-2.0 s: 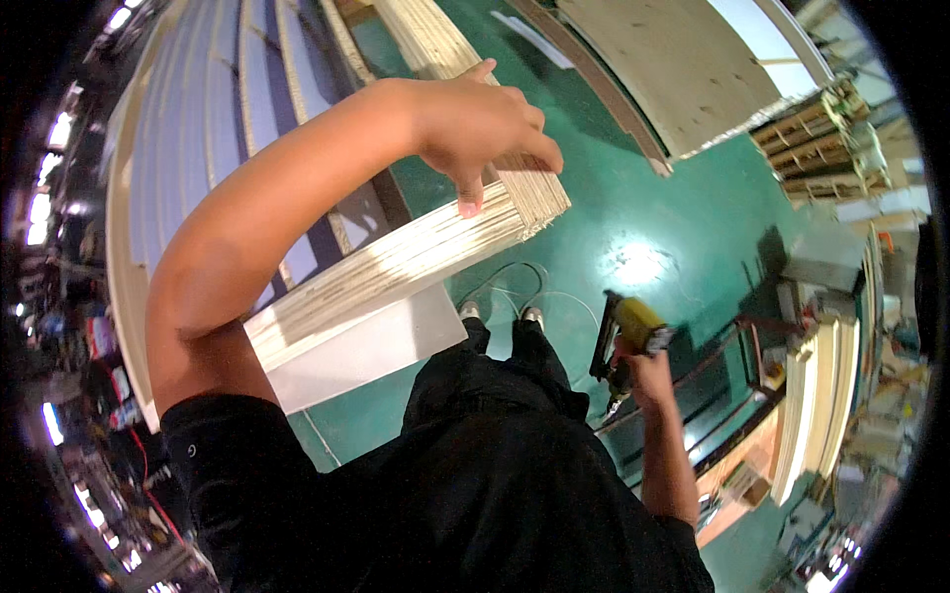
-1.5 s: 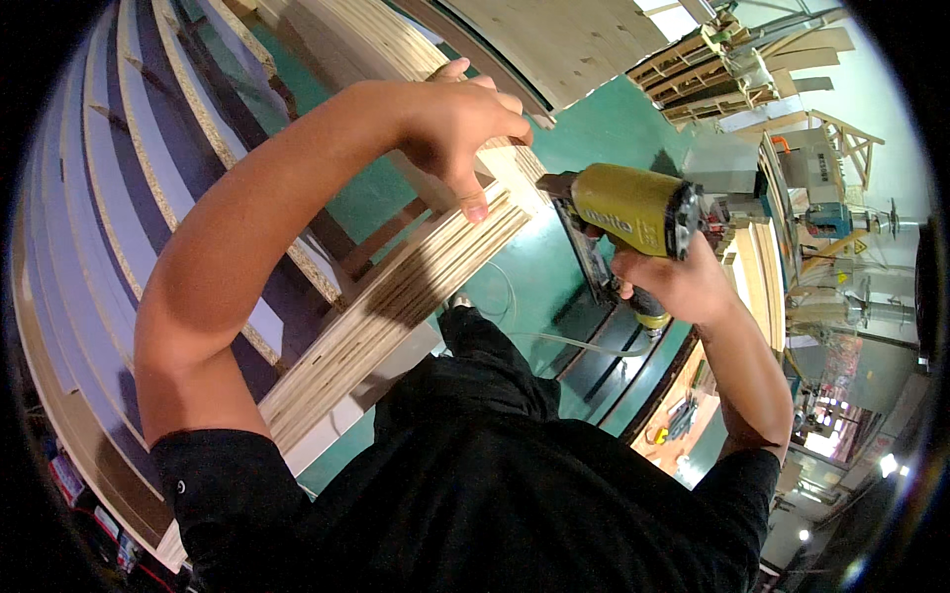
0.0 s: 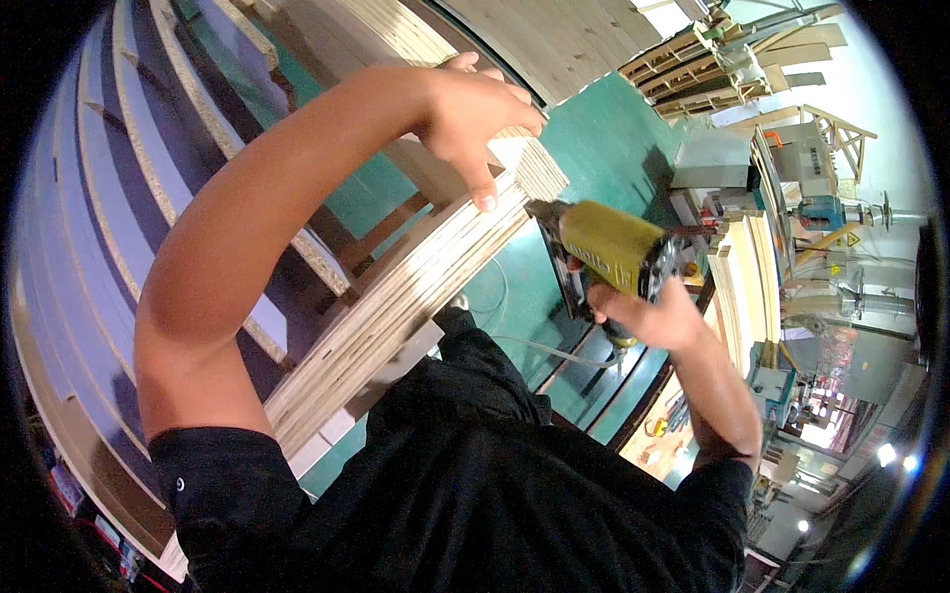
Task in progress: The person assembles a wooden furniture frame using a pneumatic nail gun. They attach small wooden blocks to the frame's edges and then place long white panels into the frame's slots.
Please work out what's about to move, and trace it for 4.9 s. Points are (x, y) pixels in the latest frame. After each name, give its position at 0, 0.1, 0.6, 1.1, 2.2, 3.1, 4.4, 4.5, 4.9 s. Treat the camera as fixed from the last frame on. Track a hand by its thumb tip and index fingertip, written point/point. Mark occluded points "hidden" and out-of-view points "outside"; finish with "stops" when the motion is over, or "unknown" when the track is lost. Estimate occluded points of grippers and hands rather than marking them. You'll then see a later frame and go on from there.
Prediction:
yellow pneumatic nail gun: (606, 255) (605, 287) (509, 375) (497, 411) (426, 480) (378, 512) (386, 501) stops
left hand: (475, 205)/(524, 126) (475, 202)/(526, 125) (325, 495)/(311, 465) (190, 558)/(149, 546) (154, 581)/(147, 566) (180, 556)/(189, 555) stops
right hand: (593, 299)/(578, 248) (591, 330)/(581, 278) (497, 380)/(496, 378) (483, 405)/(486, 406) (418, 480)/(420, 477) (370, 515)/(371, 514) (377, 502)/(379, 502) stops

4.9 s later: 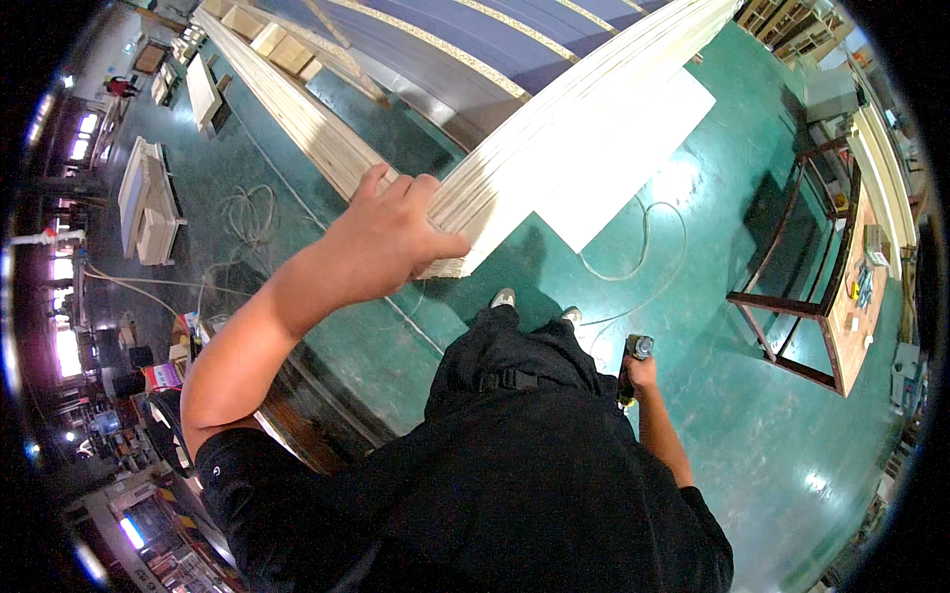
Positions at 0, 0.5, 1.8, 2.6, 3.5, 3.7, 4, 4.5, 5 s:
yellow pneumatic nail gun: (635, 357) (639, 353) (569, 301) (523, 284) (616, 347) (648, 359) (699, 377) (839, 309) (832, 200)
left hand: (421, 254)/(459, 241) (419, 250)/(476, 230) (409, 243)/(462, 190) (410, 243)/(467, 191) (410, 277)/(462, 191) (454, 283)/(470, 202) (719, 334)/(720, 321) (810, 326)/(811, 318) (826, 218)/(825, 208)
right hand: (625, 359)/(626, 361) (629, 359)/(629, 360) (539, 367)/(560, 273) (497, 341)/(508, 274) (604, 385)/(610, 345) (639, 377)/(650, 365) (687, 380)/(685, 385) (838, 311)/(852, 331) (834, 237)/(834, 245)

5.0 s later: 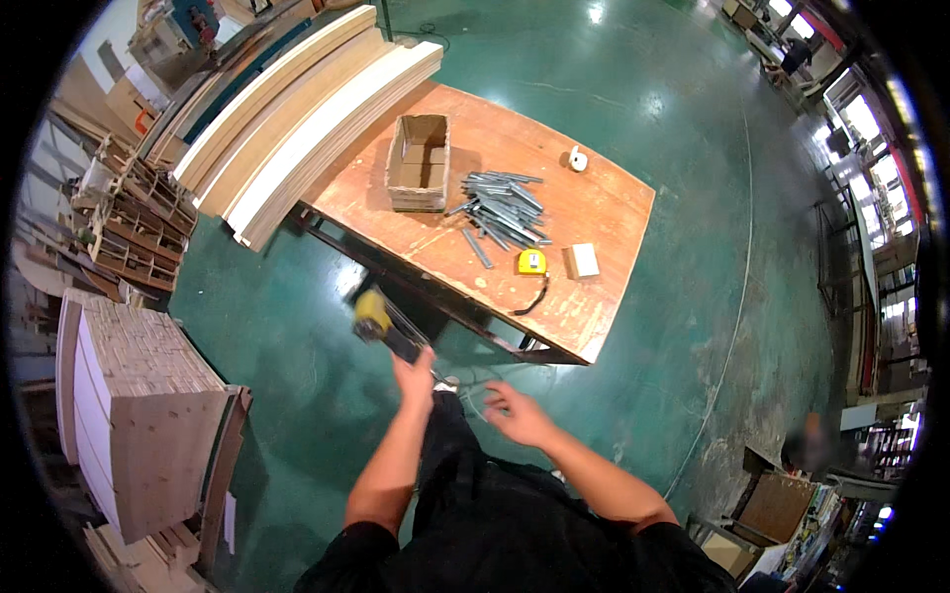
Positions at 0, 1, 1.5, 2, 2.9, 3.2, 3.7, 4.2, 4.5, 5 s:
yellow pneumatic nail gun: (383, 322) (357, 165) hidden hidden hidden hidden hidden hidden hidden hidden
left hand: (425, 350)/(402, 335) (353, 196)/(334, 190) (486, 392)/(487, 387) (634, 463)/(634, 463) (715, 560)/(715, 556) outside unknown
right hand: (485, 415)/(487, 386) (510, 481)/(520, 477) (518, 507)/(514, 508) (561, 558)/(555, 556) outside outside unknown

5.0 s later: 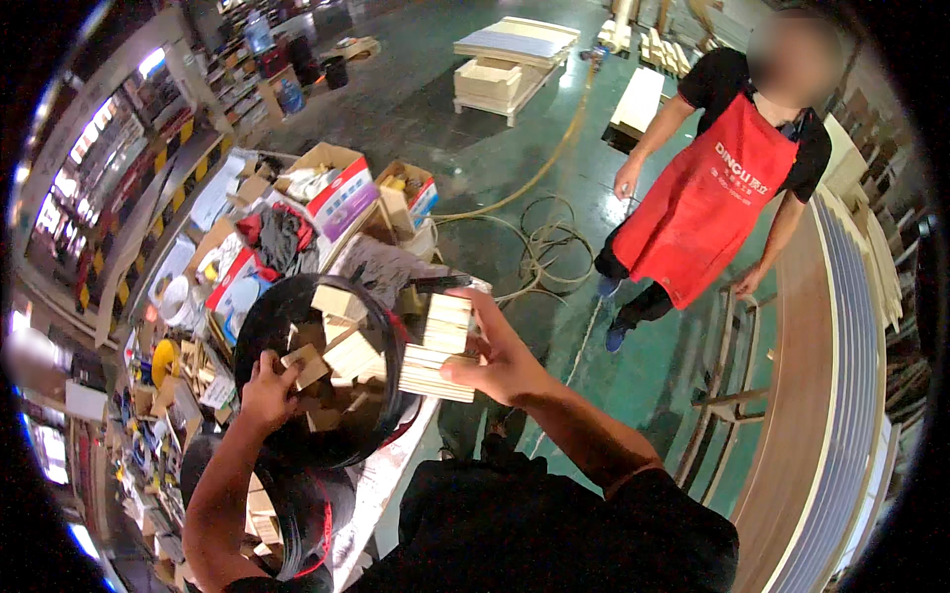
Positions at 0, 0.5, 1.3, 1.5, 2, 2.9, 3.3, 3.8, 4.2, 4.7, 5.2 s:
small plywood block: (448, 323) (528, 459) outside outside (837, 479) (837, 436) (837, 436) (837, 436) (837, 436) (807, 473) (825, 447)
small plywood block: (436, 374) (516, 495) outside outside (827, 504) (875, 390) (835, 292) (838, 299) stops
small plywood block: (304, 366) (323, 351) (624, 563) (620, 567) (658, 510) (772, 332) (776, 300) (787, 246) (822, 243) (852, 299) (852, 310)
small plywood block: hidden hidden (586, 578) (587, 581) (633, 536) (762, 352) (767, 313) (779, 244) (808, 240) (840, 296) (830, 300)
left hand: (293, 400)/(295, 366) (297, 394)/(303, 350) (615, 565)/(627, 552) (616, 565)/(617, 561) (655, 509)/(652, 502) (771, 327)/(766, 322) (774, 293)/(769, 291) (787, 229)/(785, 238) (822, 253)/(824, 250) (850, 291)/(852, 294) (843, 299)/(839, 310)
right hand: (447, 371)/(448, 298) (529, 480)/(527, 447) outside outside (828, 496)/(841, 469) (864, 395)/(865, 381) (835, 277)/(834, 286) (826, 281)/(827, 281) (845, 377)/(856, 380) (804, 461)/(808, 490) (843, 374)/(855, 416)

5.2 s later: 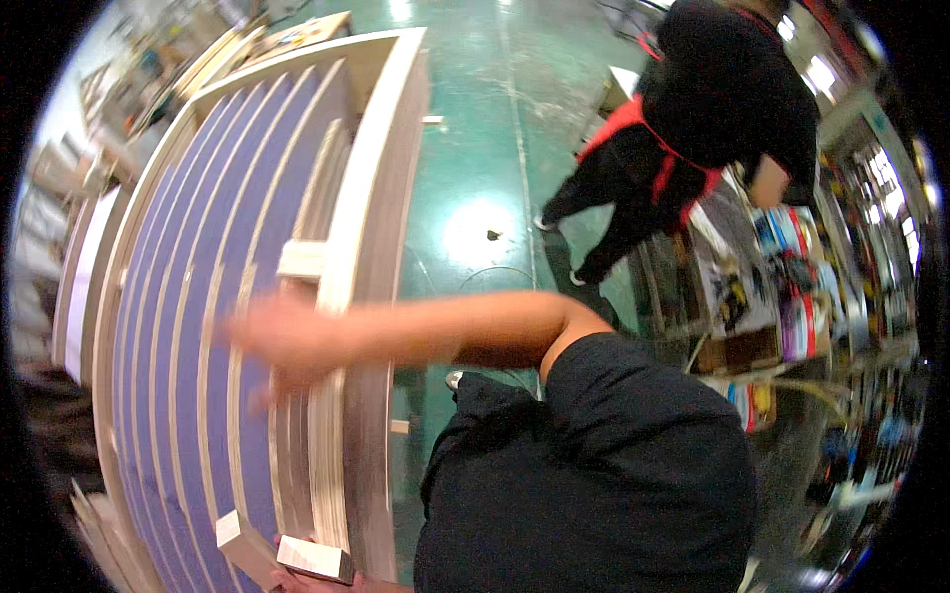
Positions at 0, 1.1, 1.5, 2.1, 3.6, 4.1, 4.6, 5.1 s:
small plywood block: (293, 554) (293, 554) (314, 576) (320, 559) (326, 578) (326, 578) (326, 578) hidden
small plywood block: (246, 549) (224, 336) (272, 323) (341, 288) (175, 422) (137, 444) (133, 459) hidden
small plywood block: (315, 559) (292, 380) (298, 284) (355, 227) (210, 409) (149, 302) (143, 288) hidden
left hand: (285, 567)/(276, 547) (298, 588)/(272, 581) outside/(286, 582) (331, 567)/(305, 567) (199, 433)/(157, 413) (143, 446)/(131, 439) (137, 458)/(127, 456) (132, 441)/(117, 446)
right hand: (273, 416)/(218, 333) (239, 395)/(211, 330) (291, 384)/(262, 323) (351, 281)/(320, 240) (164, 422)/(195, 434) (150, 317)/(139, 297) (141, 299)/(144, 287) (139, 272)/(127, 264)

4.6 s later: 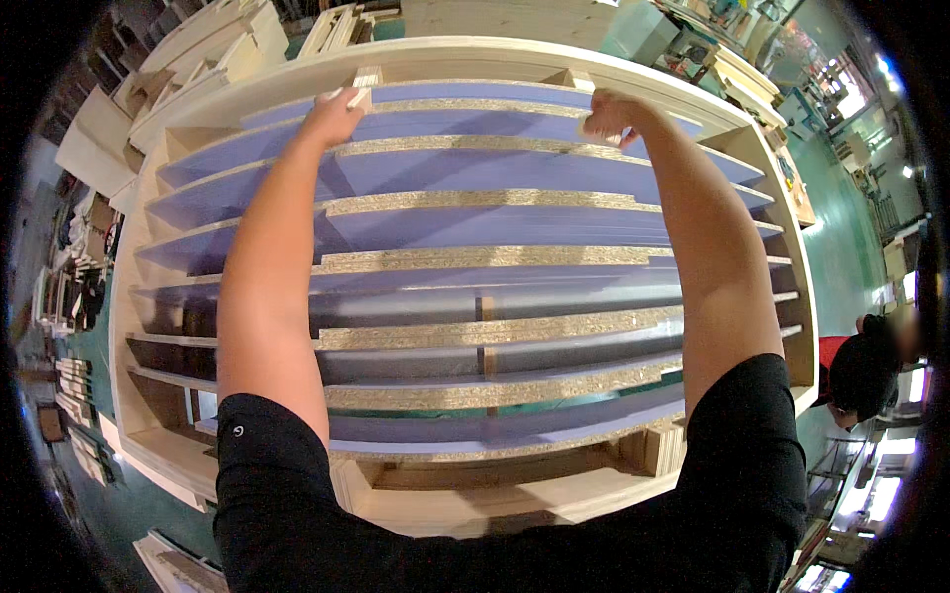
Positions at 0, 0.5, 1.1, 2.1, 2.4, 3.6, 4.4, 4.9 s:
small plywood block: (663, 449) (663, 449) (663, 449) (654, 432) (651, 417) (635, 408) (658, 451) (658, 451)
small plywood block: (349, 482) hidden hidden (327, 469) (328, 462) (331, 425) hidden hidden
left hand: (358, 109)/(353, 88) (377, 94)/(361, 68) (372, 95)/(356, 79) (308, 474)/(287, 429) (324, 464)/(298, 431) (331, 418)/(308, 367) (299, 360)/(271, 324) (517, 515)/(526, 510)
right hand: (587, 128)/(597, 126) (595, 95)/(600, 73) (582, 105)/(589, 87) (646, 442)/(673, 392) (650, 432)/(671, 407) (644, 402)/(671, 364) outside outside

